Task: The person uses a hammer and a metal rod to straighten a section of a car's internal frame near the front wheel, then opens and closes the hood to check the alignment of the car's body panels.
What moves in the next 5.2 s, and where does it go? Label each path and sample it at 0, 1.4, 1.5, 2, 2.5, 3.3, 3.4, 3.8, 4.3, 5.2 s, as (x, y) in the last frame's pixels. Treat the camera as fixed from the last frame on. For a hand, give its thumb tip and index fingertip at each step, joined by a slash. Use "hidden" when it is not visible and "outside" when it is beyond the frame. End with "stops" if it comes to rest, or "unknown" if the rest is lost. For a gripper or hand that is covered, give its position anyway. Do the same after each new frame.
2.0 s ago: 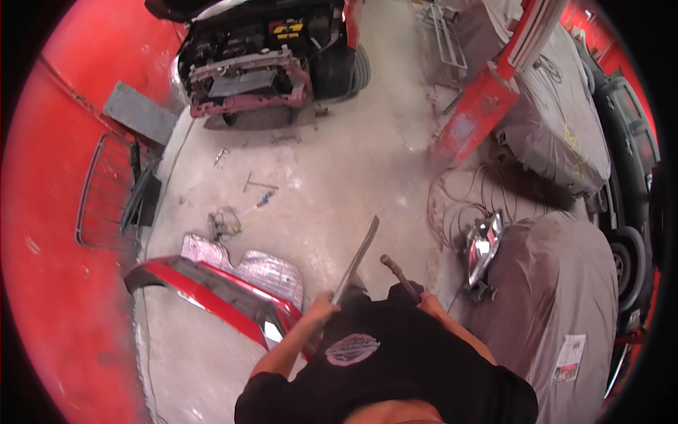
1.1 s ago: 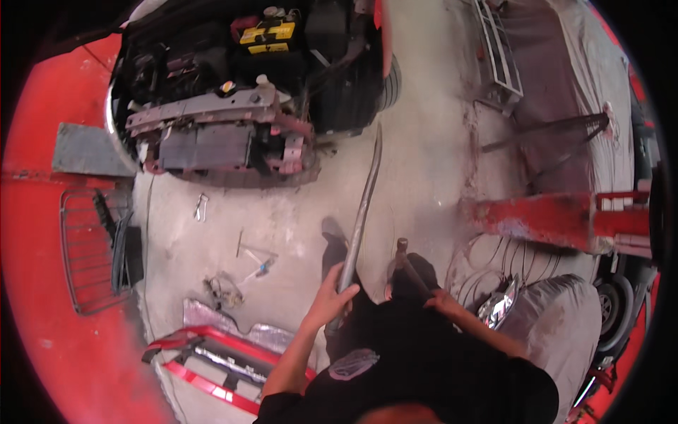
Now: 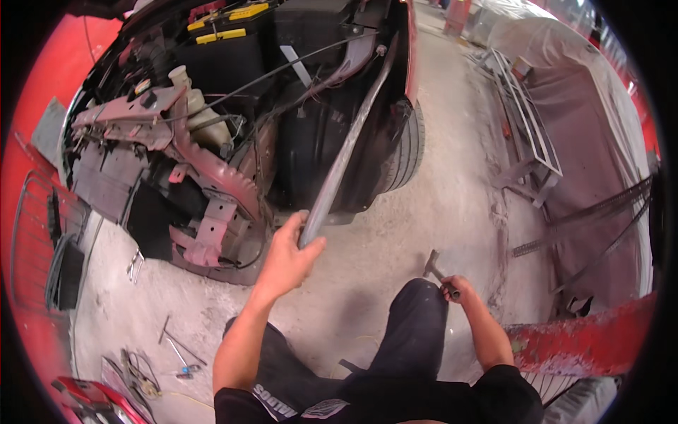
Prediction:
long metal rod: (347, 146) (362, 123) (367, 122) (373, 117) (375, 123) (350, 116) (350, 108) (359, 99) (346, 98) (333, 95)
ball-peen hammer: (441, 277) (439, 285) (439, 284) (453, 269) (462, 220) (469, 206) (469, 193) (434, 145) (423, 143) (440, 145)
left hand: (325, 239)/(315, 225) (357, 203)/(343, 186) (362, 203)/(348, 187) (384, 177)/(365, 161) (397, 154)/(383, 142) (373, 128)/(366, 120) (375, 123)/(368, 118) (378, 126)/(368, 122) (361, 119)/(358, 117) (337, 114)/(337, 109)
right hand: (442, 280)/(442, 284) (437, 293)/(438, 295) (438, 292)/(438, 293) (456, 284)/(454, 285) (443, 252)/(442, 241) (440, 241)/(446, 211) (441, 224)/(442, 197) (417, 141)/(409, 153) (403, 142)/(402, 156) (426, 120)/(416, 142)

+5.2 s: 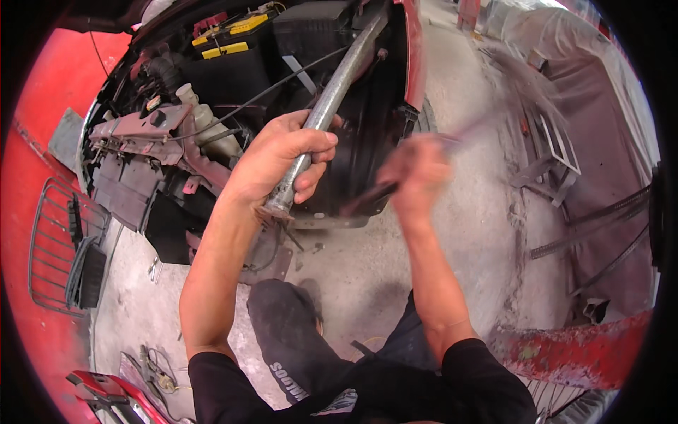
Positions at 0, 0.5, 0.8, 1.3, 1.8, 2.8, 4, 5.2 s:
long metal rod: (325, 109) (325, 112) (320, 119) (317, 134) (311, 120) (317, 110) (332, 104) (334, 83)
ball-peen hammer: (440, 152) (434, 157) (436, 167) (438, 180) (428, 163) (409, 164) (390, 185) (444, 184)
left hand: (327, 130)/(332, 121) (329, 147)/(326, 133) (323, 159)/(319, 145) (311, 186)/(312, 164) (305, 168)/(308, 149) (318, 160)/(317, 147) (325, 183)/(301, 159) (332, 110)/(326, 104)
right hand: (424, 127)/(414, 149) (401, 175)/(404, 186) (405, 183)/(406, 193) (410, 193)/(411, 201) (396, 182)/(398, 188) (381, 184)/(383, 193) (367, 211)/(368, 221) (419, 187)/(412, 199)

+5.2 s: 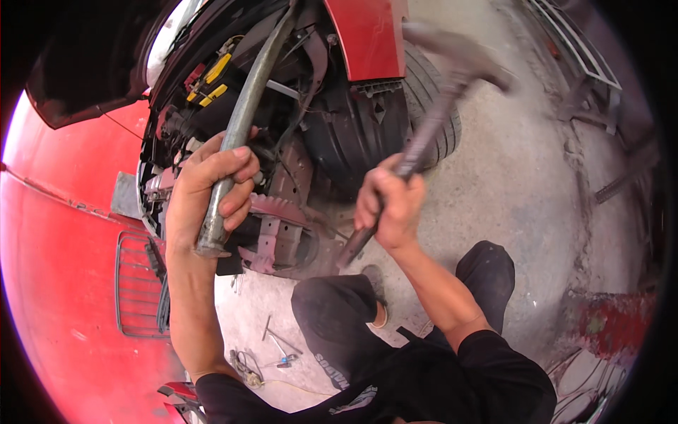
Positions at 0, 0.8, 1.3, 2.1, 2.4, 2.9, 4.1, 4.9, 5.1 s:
long metal rod: (243, 119) (246, 136) (244, 132) (255, 149) (266, 165) (333, 167) (472, 242) (398, 144) (398, 144)
ball-peen hammer: (415, 152) (348, 167) (410, 157) (363, 169) (387, 174) (462, 179) (496, 265) (475, 202) (475, 202)
left hand: (238, 147)/(256, 132) (245, 172)/(251, 158) (239, 153)/(246, 146) (248, 182)/(254, 163) (252, 204)/(259, 182) (314, 275)/(306, 236) (448, 292)/(449, 269) (261, 284)/(279, 281) (196, 186)/(210, 179)
right hand: (383, 165)/(384, 179) (330, 205)/(340, 213) (374, 186)/(381, 193) (348, 208)/(357, 212) (365, 211)/(372, 215) (424, 200)/(431, 203) (495, 274)/(506, 259) (413, 223)/(411, 208) (390, 111)/(393, 101)

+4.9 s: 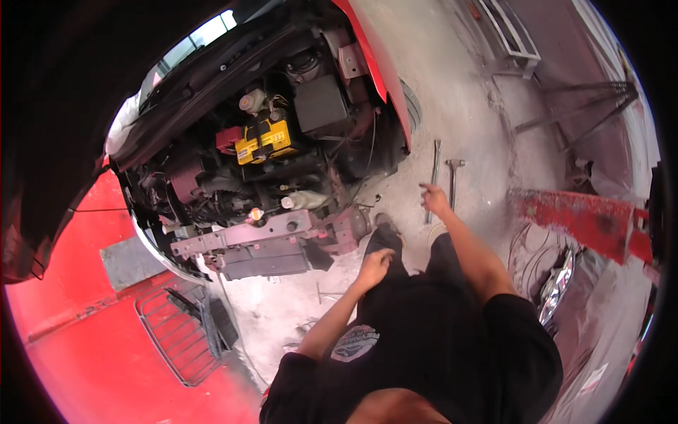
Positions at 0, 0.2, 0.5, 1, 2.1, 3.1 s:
left hand: (386, 256)/(392, 250) (346, 231)/(351, 223) (317, 224)/(321, 214) (359, 200)/(360, 190) (353, 228)/(352, 219) (353, 238)/(350, 230)
right hand: (426, 194)/(419, 185) (413, 148)/(407, 136) (385, 89)/(384, 72) (385, 93)/(379, 77) (402, 82)/(391, 69) (392, 88)/(379, 72)

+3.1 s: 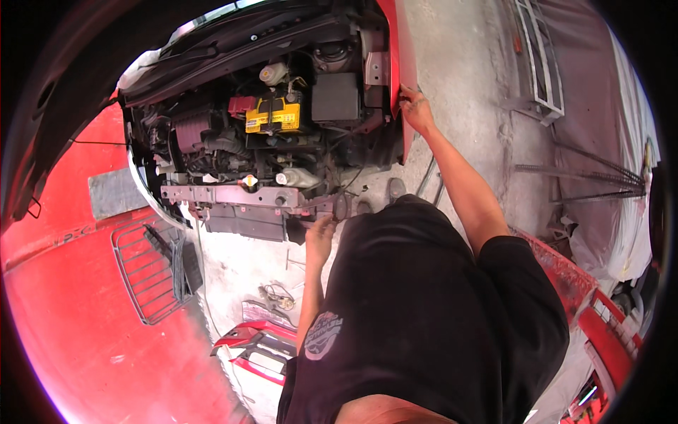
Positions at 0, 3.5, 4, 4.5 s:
red car hood: (66, 64) hidden hidden (95, 182)
thin hood prop rod: (101, 142) hidden (172, 160) hidden
left hand: (332, 225)/(332, 217) (132, 168)/(133, 162) (187, 189)/(188, 185) (185, 190)/(183, 180)

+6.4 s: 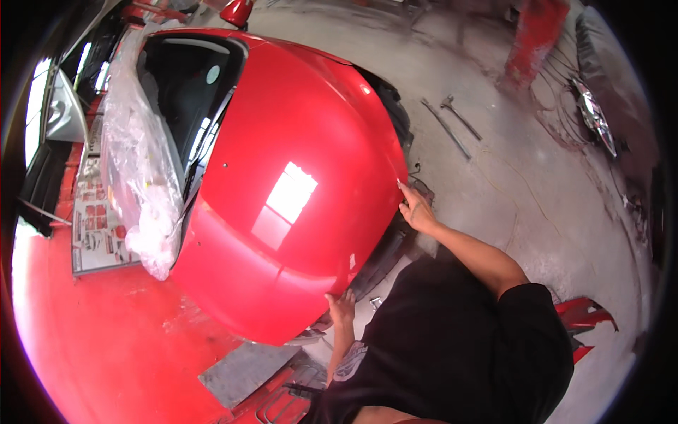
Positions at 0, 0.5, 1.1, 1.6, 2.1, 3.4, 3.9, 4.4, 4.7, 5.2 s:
red car hood: (293, 196) (298, 184) (296, 170) (295, 168) (290, 169) (292, 173) (297, 172) (300, 172) (299, 196) (294, 223)
left hand: (323, 294)/(342, 289) (325, 301)/(349, 289) (348, 263)/(370, 267) (351, 260)/(371, 261) (345, 268)/(373, 264) (352, 273)/(377, 276) (354, 266)/(373, 258) (358, 255)/(373, 247) (359, 263)/(371, 257) (339, 297)/(347, 289)
right hand: (402, 205)/(402, 183) (403, 175)/(401, 166) (403, 183)/(396, 179) (404, 188)/(395, 185) (401, 189)/(398, 190) (407, 194)/(401, 192) (406, 189)/(404, 187) (407, 188)/(406, 187) (417, 193)/(411, 196) (406, 232)/(400, 233)

